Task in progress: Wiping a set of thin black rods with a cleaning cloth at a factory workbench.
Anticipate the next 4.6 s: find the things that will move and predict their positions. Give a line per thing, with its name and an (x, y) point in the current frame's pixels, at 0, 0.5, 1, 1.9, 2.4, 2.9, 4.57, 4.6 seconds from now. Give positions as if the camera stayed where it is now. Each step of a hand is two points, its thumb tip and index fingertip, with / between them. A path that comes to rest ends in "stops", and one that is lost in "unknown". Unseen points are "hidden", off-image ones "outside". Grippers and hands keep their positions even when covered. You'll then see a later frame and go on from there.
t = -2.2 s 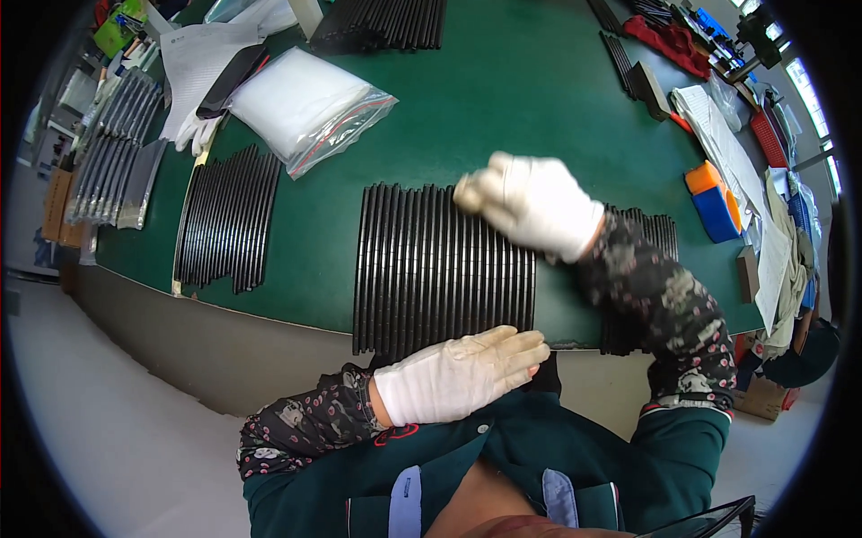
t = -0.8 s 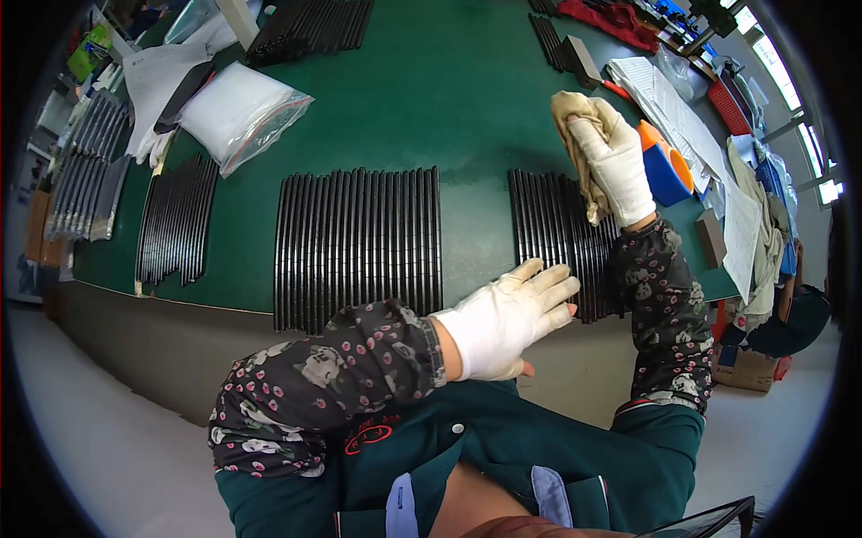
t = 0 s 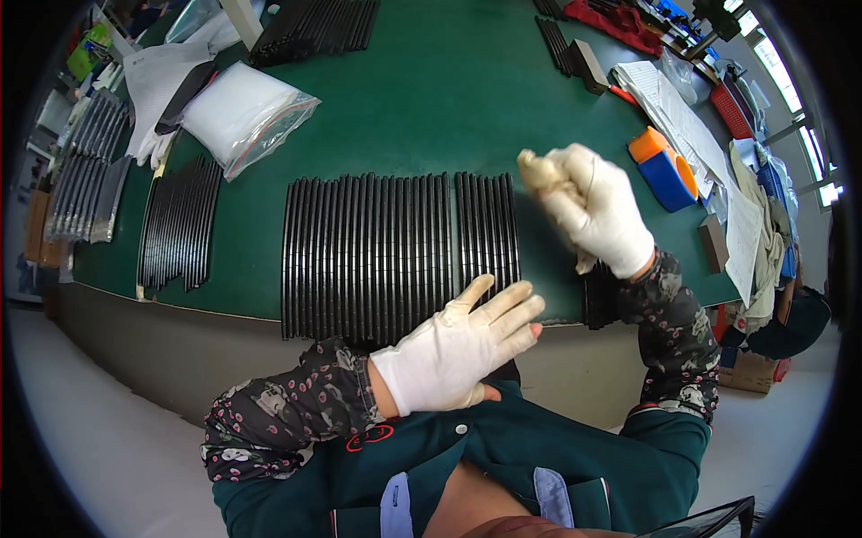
beige cleaning cloth: (543, 178) (445, 300) (443, 193) (445, 284) (445, 203) (582, 169) (400, 251) (399, 296)
left hand: (491, 395)/(530, 332) (463, 399)/(513, 347) (467, 391)/(519, 346) (469, 389)/(512, 349) (466, 391)/(513, 348) (471, 381)/(533, 324) (470, 412)/(526, 350) (472, 412)/(528, 350)
right hand: (537, 194)/(534, 180) (453, 286)/(454, 277) (444, 226)/(449, 220) (451, 277)/(452, 267) (450, 223)/(459, 211) (571, 158)/(581, 155) (404, 282)/(402, 272) (407, 299)/(404, 288)

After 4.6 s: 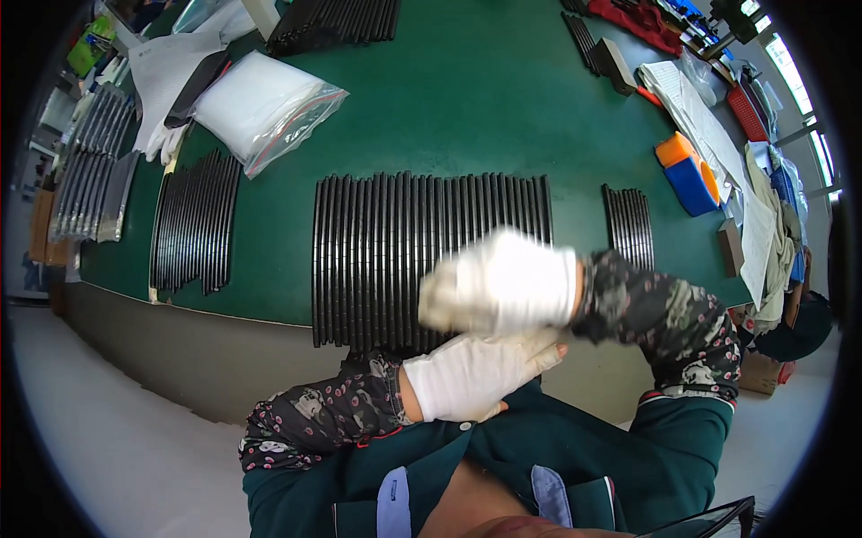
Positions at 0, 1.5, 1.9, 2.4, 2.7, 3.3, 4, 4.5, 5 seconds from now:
beige cleaning cloth: (436, 299) (685, 192) (673, 205) (609, 256) (552, 287) (522, 275) (525, 255) (638, 199) (633, 220)
small bunch of thin black rods: (630, 239) (630, 239) (616, 241) (582, 247) (578, 226) hidden hidden hidden hidden
left hand: (501, 412)/(558, 352) (623, 359)/(666, 310) (598, 350)/(632, 300) (542, 395)/(592, 330) (540, 388)/(594, 341) (531, 385)/(593, 343) (527, 379)/(588, 338) (540, 370)/(596, 331) (537, 202)/(579, 179)
right hand: (444, 302)/(441, 290) (681, 169)/(678, 155) (669, 183)/(665, 172) (604, 244)/(605, 232) (555, 299)/(553, 288) (523, 267)/(527, 255) (527, 271)/(527, 259) (635, 177)/(633, 169) (632, 215)/(630, 193)

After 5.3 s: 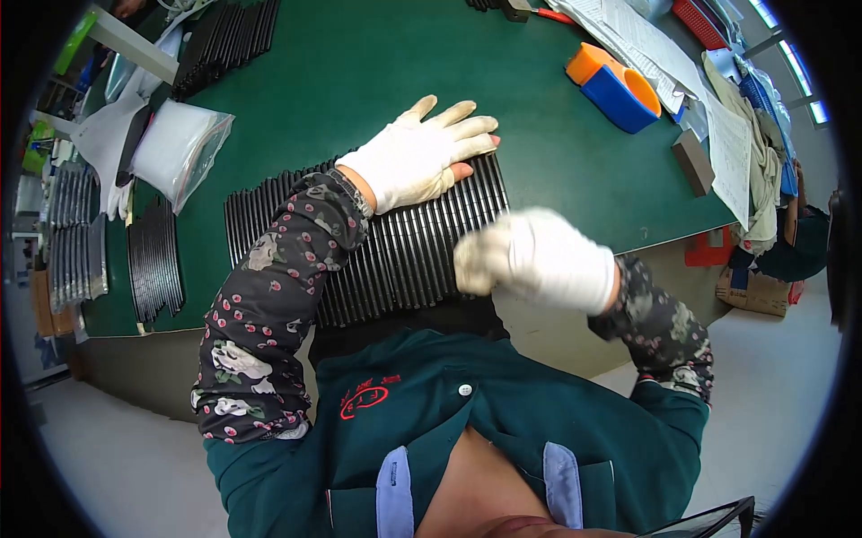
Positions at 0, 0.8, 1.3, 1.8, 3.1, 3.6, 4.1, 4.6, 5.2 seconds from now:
beige cleaning cloth: (474, 264) (455, 309) (428, 235) (497, 373) (524, 337) (528, 285) (505, 206) (469, 279) (453, 215)
large set of thin black rods: (377, 246) (377, 246) (377, 246) (377, 246) (377, 246) (390, 238) (396, 239) (386, 235) (382, 238)
left hand: (464, 170)/(491, 139) (474, 172)/(502, 139) (471, 176)/(500, 137) (475, 170)/(505, 134) (492, 183)/(515, 147) (504, 175)/(519, 126) (506, 165)/(518, 119) (516, 167)/(521, 116) (495, 154)/(517, 115)
right hand: (488, 274)/(477, 267) (481, 313)/(467, 309) (456, 251)/(448, 242) (494, 378)/(476, 368) (538, 340)/(519, 337) (534, 297)/(525, 274) (529, 224)/(513, 199) (504, 284)/(483, 277) (478, 227)/(460, 216)

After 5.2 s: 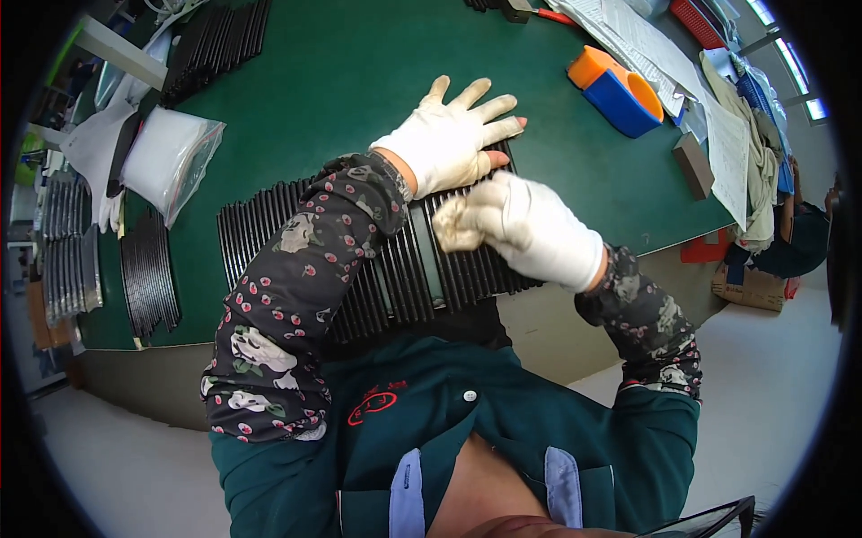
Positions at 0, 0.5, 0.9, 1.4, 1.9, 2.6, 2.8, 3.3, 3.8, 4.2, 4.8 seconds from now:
beige cleaning cloth: (457, 225) (460, 344) (447, 345) (446, 232) (486, 344) (532, 327) (547, 281) (401, 239) (411, 346) (416, 365) (369, 305)
large set of thin black rods: (385, 249) (380, 251) (380, 251) (380, 251) (380, 251) (380, 251) (375, 255) (369, 250) (368, 255) stops
right hand: (481, 236)/(464, 225) (489, 337)/(480, 335) (474, 338)/(464, 335) (469, 234)/(452, 230) (508, 333)/(497, 331) (546, 329)/(537, 325) (560, 299)/(550, 279) (423, 237)/(407, 231) (428, 337)/(419, 341) (437, 355)/(423, 359) (390, 303)/(372, 301)

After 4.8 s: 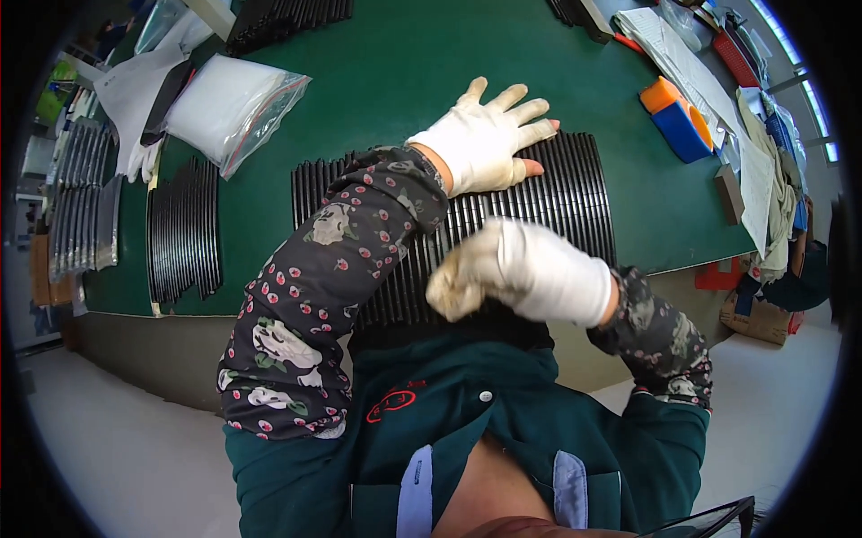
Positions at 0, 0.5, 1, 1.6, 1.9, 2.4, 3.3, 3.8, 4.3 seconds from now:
beige cleaning cloth: (455, 288) (510, 219) (436, 335) (412, 337) (398, 302) (445, 327) (442, 211) (307, 255) (350, 371)
left hand: (536, 169)/(551, 123) (411, 169)/(445, 111) (456, 170)/(484, 126) (460, 171)/(488, 123) unknown
right hand: (476, 287)/(461, 283) (518, 233)/(513, 209) (471, 324)/(455, 318) (436, 336)/(417, 331) (425, 296)/(397, 293) (475, 325)/(456, 318) (466, 228)/(451, 199) (347, 277)/(323, 278) (366, 342)/(352, 342)

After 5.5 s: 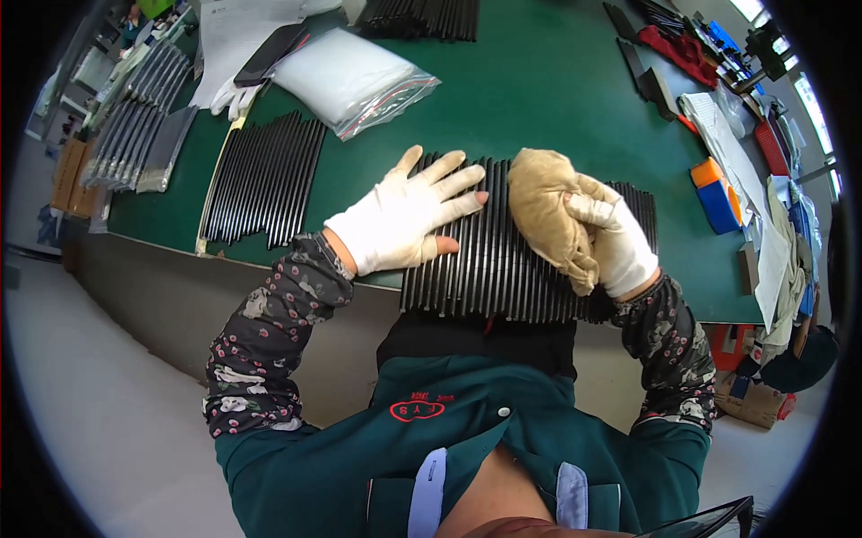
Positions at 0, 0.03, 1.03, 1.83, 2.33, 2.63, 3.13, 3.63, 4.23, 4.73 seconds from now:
beige cleaning cloth: (550, 213) (551, 211) (414, 175) (395, 148) (504, 102) (566, 124) (452, 185) (449, 142) (440, 143) (499, 121)
large set of thin black rods: (519, 256) (517, 255) (489, 226) (489, 226) (489, 226) (515, 232) (504, 245) stops
left hand: (445, 248)/(478, 197) (440, 245)/(473, 194) (452, 320)/(461, 310) (451, 321)/(464, 307) (474, 358)/(491, 313) (496, 361)/(536, 299) (470, 373)/(522, 328) (467, 369)/(517, 329) (468, 365)/(517, 328) (472, 381)/(524, 329)
right hand: (563, 197)/(538, 182) (565, 196)/(541, 181) (430, 193)/(429, 180) (407, 176)/(409, 166) (507, 110)/(507, 98) (565, 122)/(562, 108) (464, 207)/(463, 197) (448, 171)/(454, 159) (448, 171)/(449, 163) (501, 125)/(507, 115)

